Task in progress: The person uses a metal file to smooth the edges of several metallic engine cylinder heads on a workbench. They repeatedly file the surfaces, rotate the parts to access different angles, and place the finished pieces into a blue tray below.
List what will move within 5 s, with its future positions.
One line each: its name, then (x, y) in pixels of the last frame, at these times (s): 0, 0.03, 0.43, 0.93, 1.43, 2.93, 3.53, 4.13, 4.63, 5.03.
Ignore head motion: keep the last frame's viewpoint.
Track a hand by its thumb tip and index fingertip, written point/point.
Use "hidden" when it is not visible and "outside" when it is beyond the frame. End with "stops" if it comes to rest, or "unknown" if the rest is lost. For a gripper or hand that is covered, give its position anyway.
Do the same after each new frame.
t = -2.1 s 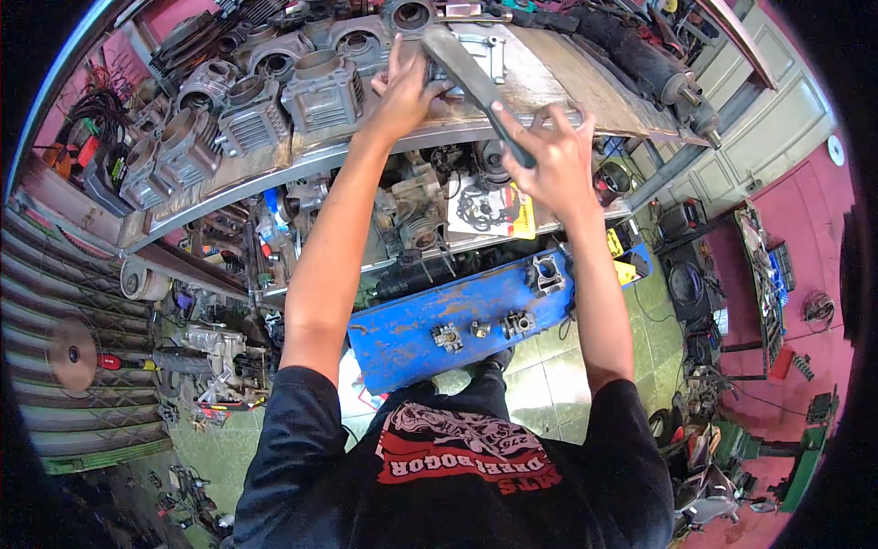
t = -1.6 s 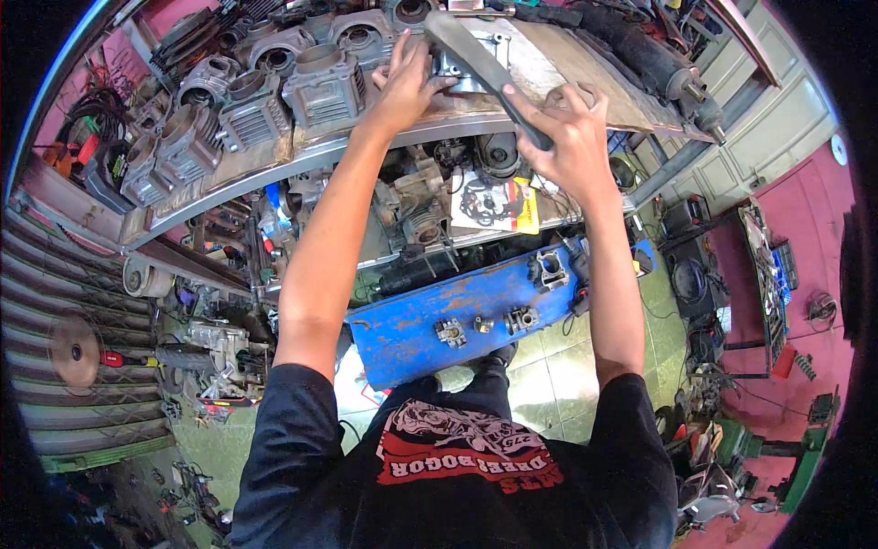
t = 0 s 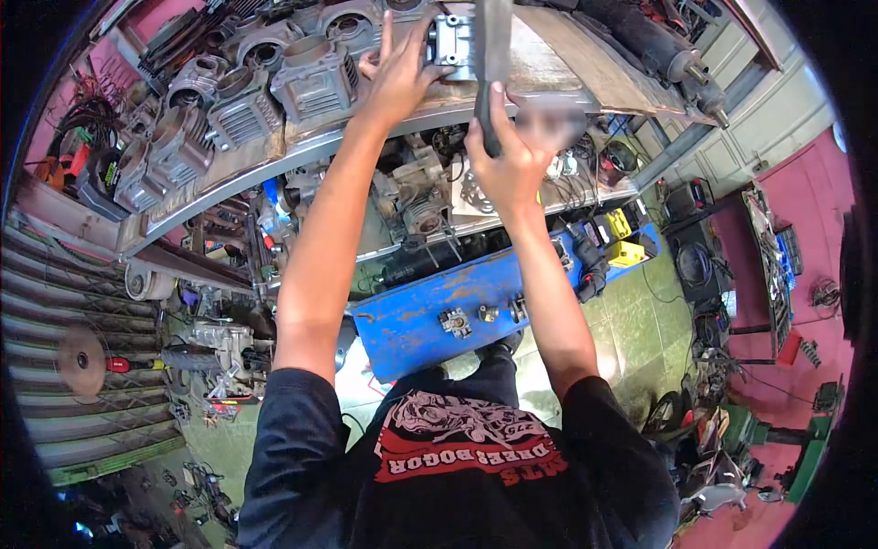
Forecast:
long grey wire brush (file-like tool): (491, 66) (489, 64) (492, 68) (471, 109) (505, 111) (486, 108) (480, 96) (478, 143) (482, 150) (500, 137)
silver engine cylinder block: (464, 45) (465, 44) (467, 47) (466, 45) (464, 45) (467, 47) (468, 46) (467, 49) (472, 64) (476, 53)
left hand: (444, 69)/(429, 14) (446, 68)/(431, 13) (449, 70)/(430, 16) (446, 70)/(425, 16) (449, 69)/(421, 17) (444, 73)/(423, 19) (447, 73)/(427, 15) (435, 77)/(433, 13) (437, 83)/(458, 37) (446, 77)/(461, 29)
right hand: (474, 133)/(490, 90) (476, 122)/(490, 80) (477, 124)/(497, 81) (455, 163)/(473, 119) (482, 157)/(508, 118) (477, 164)/(489, 121) (476, 153)/(482, 112) (477, 199)/(483, 159) (492, 205)/(494, 166) (502, 192)/(509, 153)

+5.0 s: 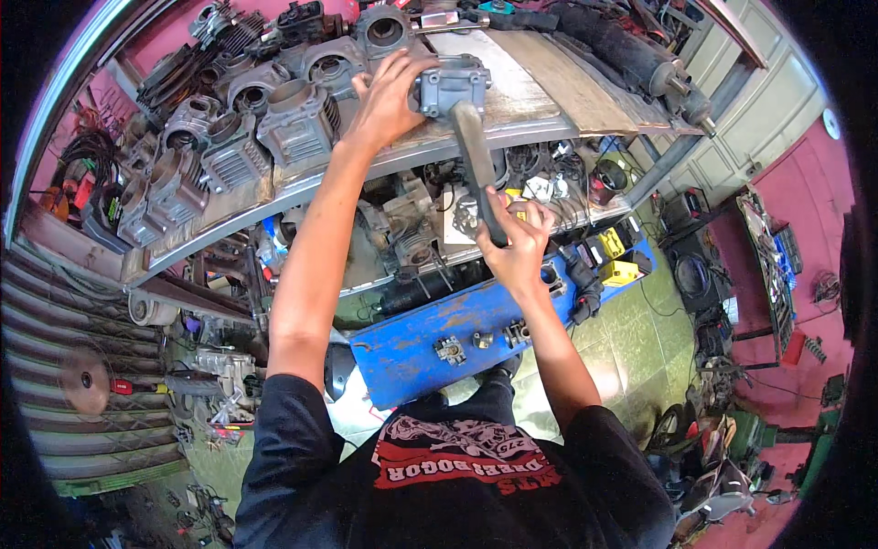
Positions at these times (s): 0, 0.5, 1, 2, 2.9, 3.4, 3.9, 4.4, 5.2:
long grey wire brush (file-like tool): (479, 172) (482, 170) (482, 178) (470, 81) (462, 107) (455, 134) (465, 105) (483, 74) (492, 93)
silver engine cylinder block: (453, 88) (449, 82) (455, 86) (455, 76) (466, 77) stops
left hand: (426, 113)/(437, 65) (450, 111)/(417, 66) (450, 110)/(402, 62) (426, 112)/(401, 62) (452, 113)/(416, 63) (441, 114)/(411, 62) (449, 108)/(419, 60) (444, 111)/(416, 61) (441, 117)/(417, 62)
right hand: (483, 225)/(488, 187) (482, 223)/(490, 186) (484, 232)/(490, 195) (467, 138)/(477, 93) (457, 163)/(465, 120) (451, 182)/(458, 141) (461, 162)/(469, 119) (472, 133)/(482, 92) (478, 147)/(488, 108)

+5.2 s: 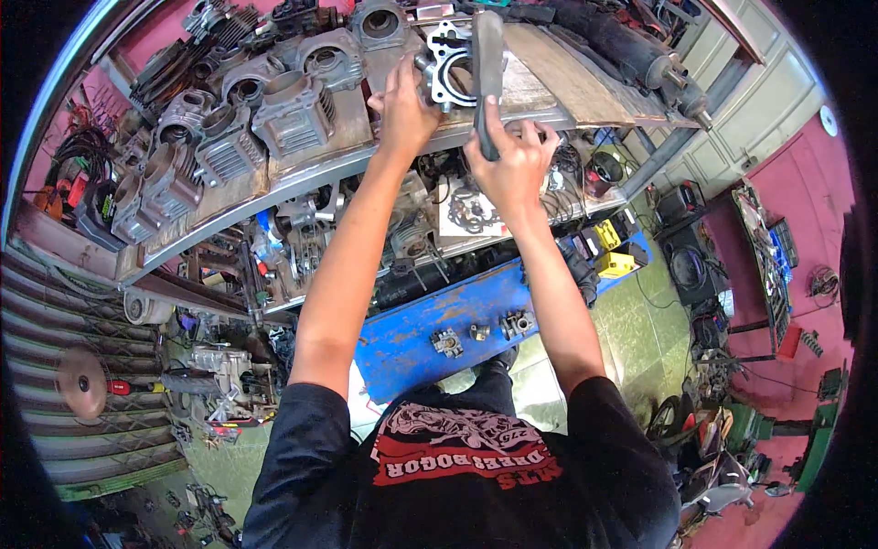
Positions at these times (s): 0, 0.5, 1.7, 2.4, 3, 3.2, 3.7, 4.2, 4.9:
long grey wire brush (file-like tool): (488, 84) (504, 84) (490, 63) (486, 111) (481, 103) (472, 98) (478, 121) (467, 93) (457, 129)
silver engine cylinder block: (464, 67) (466, 67) (462, 68) (461, 66) (449, 57) (442, 56) (435, 63) (444, 63) (443, 82)
left hand: (436, 108)/(412, 53) (436, 102)/(414, 55) (437, 104)/(410, 54) (430, 63)/(414, 69) (411, 46)/(406, 55) (404, 45)/(402, 48) (406, 71)/(396, 65) (406, 87)/(399, 70) (397, 101)/(399, 83)
right hand: (474, 138)/(485, 99) (487, 134)/(503, 97) (472, 123)/(486, 85) (475, 165)/(484, 126) (475, 153)/(483, 114) (465, 150)/(472, 111) (468, 170)/(477, 134) (458, 150)/(469, 104) (445, 187)/(454, 144)

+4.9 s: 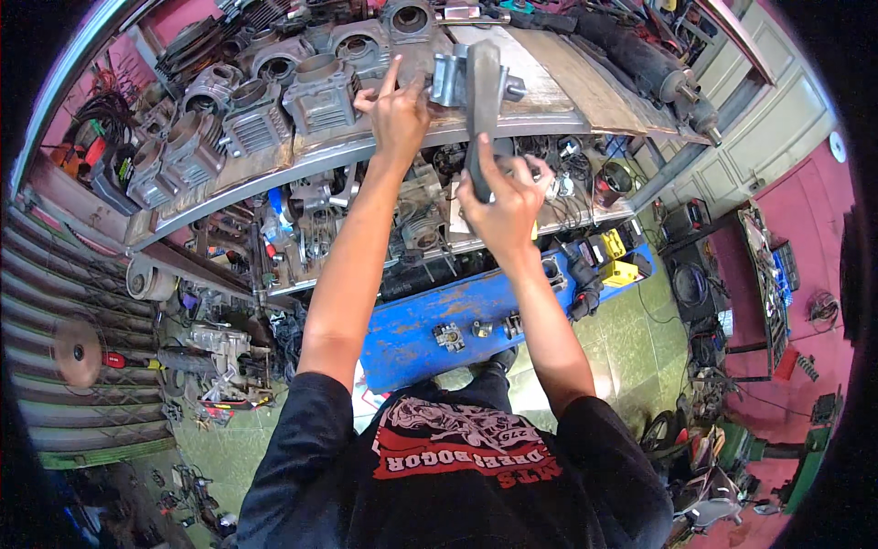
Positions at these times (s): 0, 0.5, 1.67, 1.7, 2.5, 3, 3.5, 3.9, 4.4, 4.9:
long grey wire brush (file-like tool): (481, 121) (471, 118) (426, 97) (424, 95) (478, 106) (468, 151) (469, 119) (496, 125) (563, 101) (544, 56)
right hand: (465, 175)/(478, 135) (467, 165)/(477, 124) (443, 170)/(439, 124) (441, 164)/(437, 117) (466, 163)/(474, 121) (458, 205)/(466, 163) (468, 178)/(477, 134) (488, 188)/(497, 144) (536, 151)/(555, 117) (524, 78)/(537, 53)

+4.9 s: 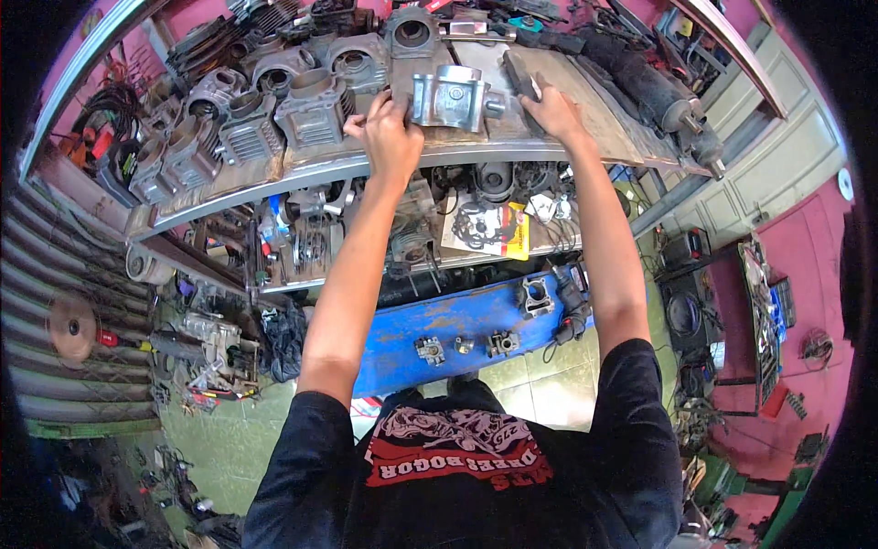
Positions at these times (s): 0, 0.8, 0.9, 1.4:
left hand: (404, 121)/(408, 96) (407, 131)/(406, 111) (401, 131)/(401, 116) (429, 144)/(414, 87)
right hand: (520, 100)/(537, 74) (528, 91)/(548, 64) (492, 114)/(507, 65) (478, 152)/(480, 101)

